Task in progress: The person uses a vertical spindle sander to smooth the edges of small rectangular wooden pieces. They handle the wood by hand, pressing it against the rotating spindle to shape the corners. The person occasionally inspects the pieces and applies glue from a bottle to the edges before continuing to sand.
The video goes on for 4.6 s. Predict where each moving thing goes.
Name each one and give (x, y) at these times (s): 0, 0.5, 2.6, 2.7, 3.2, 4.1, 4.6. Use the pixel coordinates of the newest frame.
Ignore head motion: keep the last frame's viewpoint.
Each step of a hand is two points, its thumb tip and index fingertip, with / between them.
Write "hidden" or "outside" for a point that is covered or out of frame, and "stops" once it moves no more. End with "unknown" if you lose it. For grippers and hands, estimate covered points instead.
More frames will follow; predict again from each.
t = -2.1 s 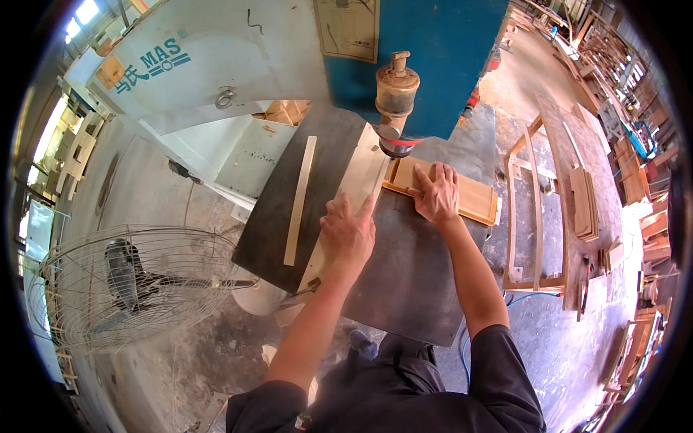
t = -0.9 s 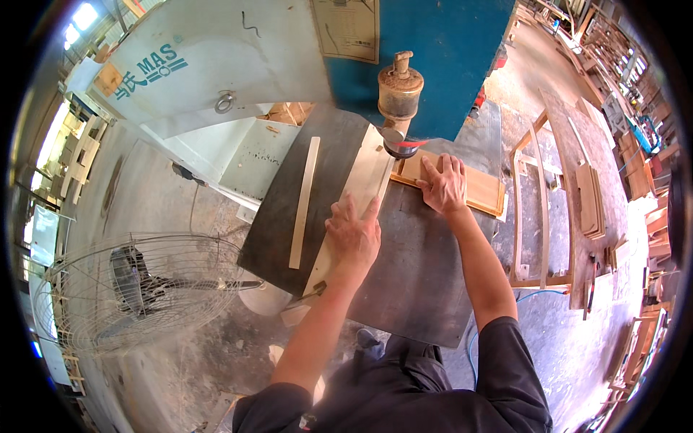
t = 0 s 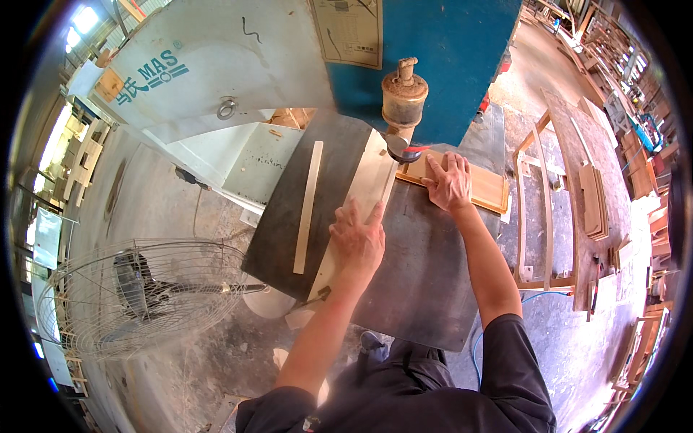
small rectangular wooden panel: (453, 179) (453, 176) (437, 246) (435, 258) (431, 279) (547, 344) (599, 304)
long wooden strip with dark mottled marks: (376, 209) (376, 208) (368, 226) (361, 238) (316, 282) (289, 230) (289, 230)
left hand: (378, 227)/(378, 202) (378, 227)/(378, 202) (361, 272)/(361, 249) (356, 297)/(356, 275) (317, 350)/(300, 326) (272, 277)/(261, 264) (557, 332)/(563, 307)
right hand: (428, 180)/(430, 156) (429, 177)/(431, 153) (411, 247)/(412, 219) (410, 261)/(410, 233) (427, 289)/(424, 262) (564, 337)/(555, 327) (600, 292)/(588, 295)

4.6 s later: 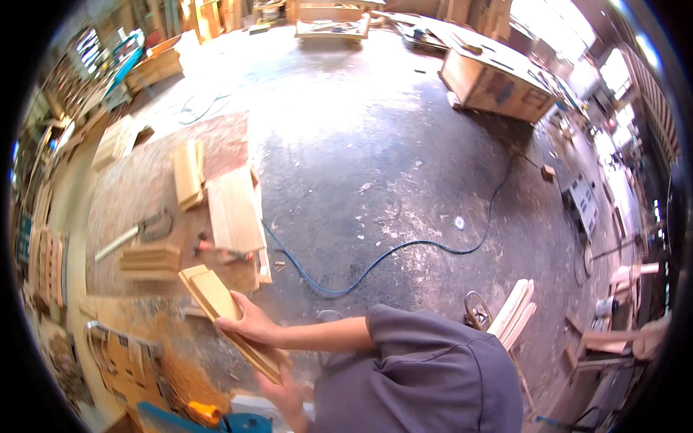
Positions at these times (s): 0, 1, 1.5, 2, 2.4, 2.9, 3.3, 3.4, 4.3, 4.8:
small rectangular wooden panel: (231, 319) (191, 173) (190, 168) stops
small rectangular wooden panel: (149, 274) (149, 274) (156, 283) (166, 319) (208, 391) outside outside outside outside outside
left hand: (283, 367)/(256, 359) (186, 201)/(188, 202) (156, 283)/(164, 284) (176, 328)/(176, 325) (241, 390)/(234, 389) outside outside outside outside outside
right hand: (218, 320)/(232, 290) (300, 242)/(301, 238) (277, 240)/(277, 237) (243, 281)/(232, 270) (253, 391)/(208, 377) outside outside outside outside outside

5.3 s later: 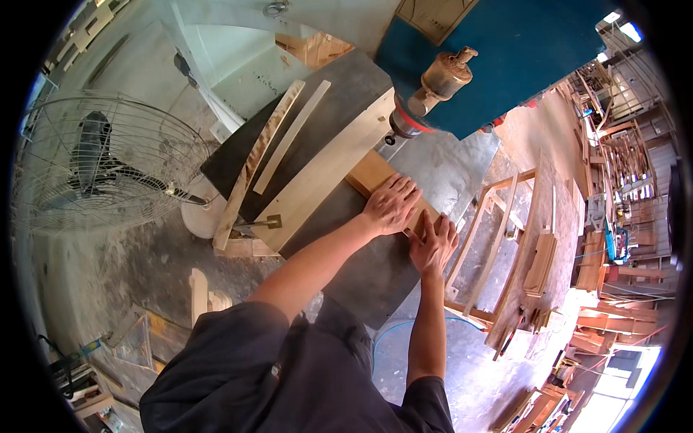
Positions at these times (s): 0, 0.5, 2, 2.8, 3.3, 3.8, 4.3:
small rectangular wooden panel: (400, 197) (405, 188) (413, 179) (416, 174) (418, 172) stops
left hand: (413, 208)/(418, 190) (422, 196)/(425, 181) (429, 187)/(432, 173) (433, 182)/(434, 171) (435, 179)/(436, 168) stops
right hand: (411, 236)/(427, 211) (419, 224)/(435, 200) (429, 215)/(443, 191) (434, 212)/(445, 187) (434, 206)/(447, 185) (437, 205)/(449, 182) (438, 201)/(450, 180)

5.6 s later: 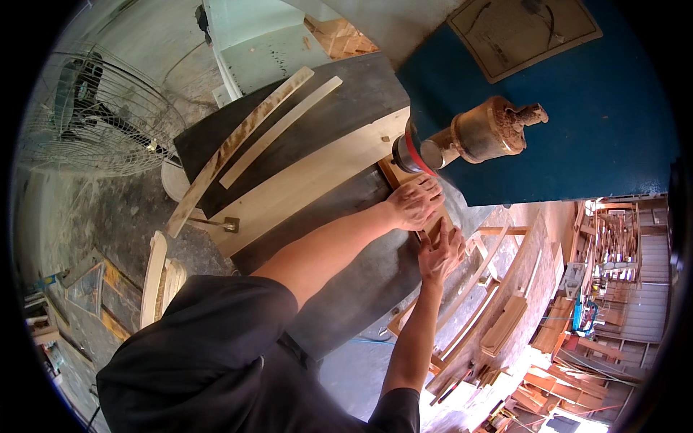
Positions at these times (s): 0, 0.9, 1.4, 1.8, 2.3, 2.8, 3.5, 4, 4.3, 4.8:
small rectangular wooden panel: (418, 199) (420, 197) (427, 197) (410, 249) (353, 268) (361, 241) (382, 224) (396, 213) (399, 211) (401, 210)
left hand: (435, 213)/(439, 198) (435, 212)/(438, 198) (440, 210)/(441, 199) (429, 264)/(433, 253) (352, 297)/(375, 276) (368, 259)/(383, 248) (397, 240)/(403, 231) (410, 230)/(415, 221) (413, 227)/(418, 221) (416, 224)/(421, 217)
right hand: (423, 236)/(444, 219) (425, 233)/(446, 217) (431, 228)/(452, 213) (398, 283)/(410, 278) (358, 307)/(379, 285) (366, 283)/(389, 266) (385, 267)/(409, 250) (399, 258)/(421, 241) (401, 256)/(425, 239) (405, 253)/(427, 236)

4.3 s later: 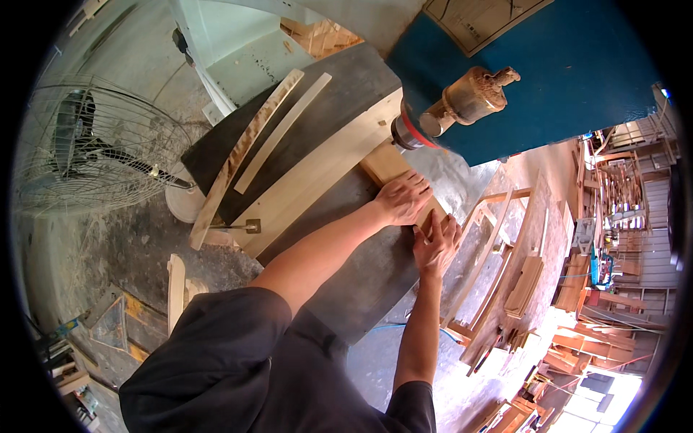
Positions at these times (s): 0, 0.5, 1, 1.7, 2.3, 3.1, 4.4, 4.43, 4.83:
small rectangular wooden panel: (406, 189) (408, 188) (409, 188) (414, 183) (419, 182) (422, 177) stops
left hand: (422, 201)/(425, 195) (425, 199)/(428, 191) (426, 196)/(429, 190) (431, 192)/(433, 186) (433, 190)/(437, 182) (437, 186)/(441, 176) stops
right hand: (416, 232)/(435, 211) (418, 229)/(436, 209) (420, 226)/(438, 207) (424, 221)/(442, 203) (430, 218)/(446, 200) (433, 212)/(450, 196) stops

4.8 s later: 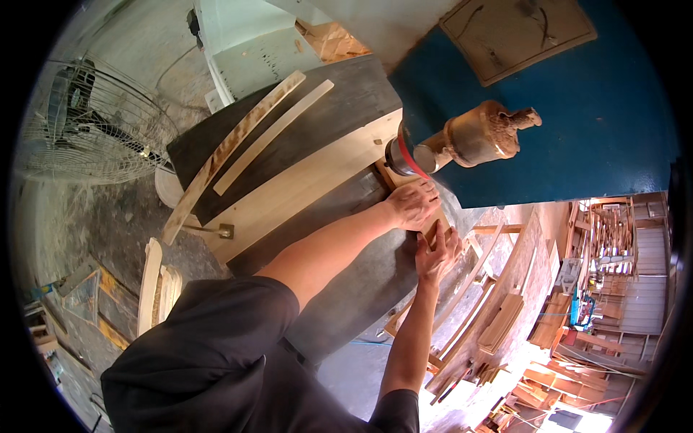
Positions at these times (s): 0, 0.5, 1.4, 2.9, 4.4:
small rectangular wooden panel: (414, 201) (415, 201) (438, 219) (443, 369) (457, 382)
left hand: (427, 215)/(429, 206) (428, 209)/(435, 203) (432, 202)/(439, 196) (356, 347)/(363, 347) (333, 362)/(340, 360)
right hand: (419, 236)/(440, 222) (417, 234)/(438, 220) (424, 226)/(443, 216) (414, 377)/(428, 380) (479, 324)/(484, 318)

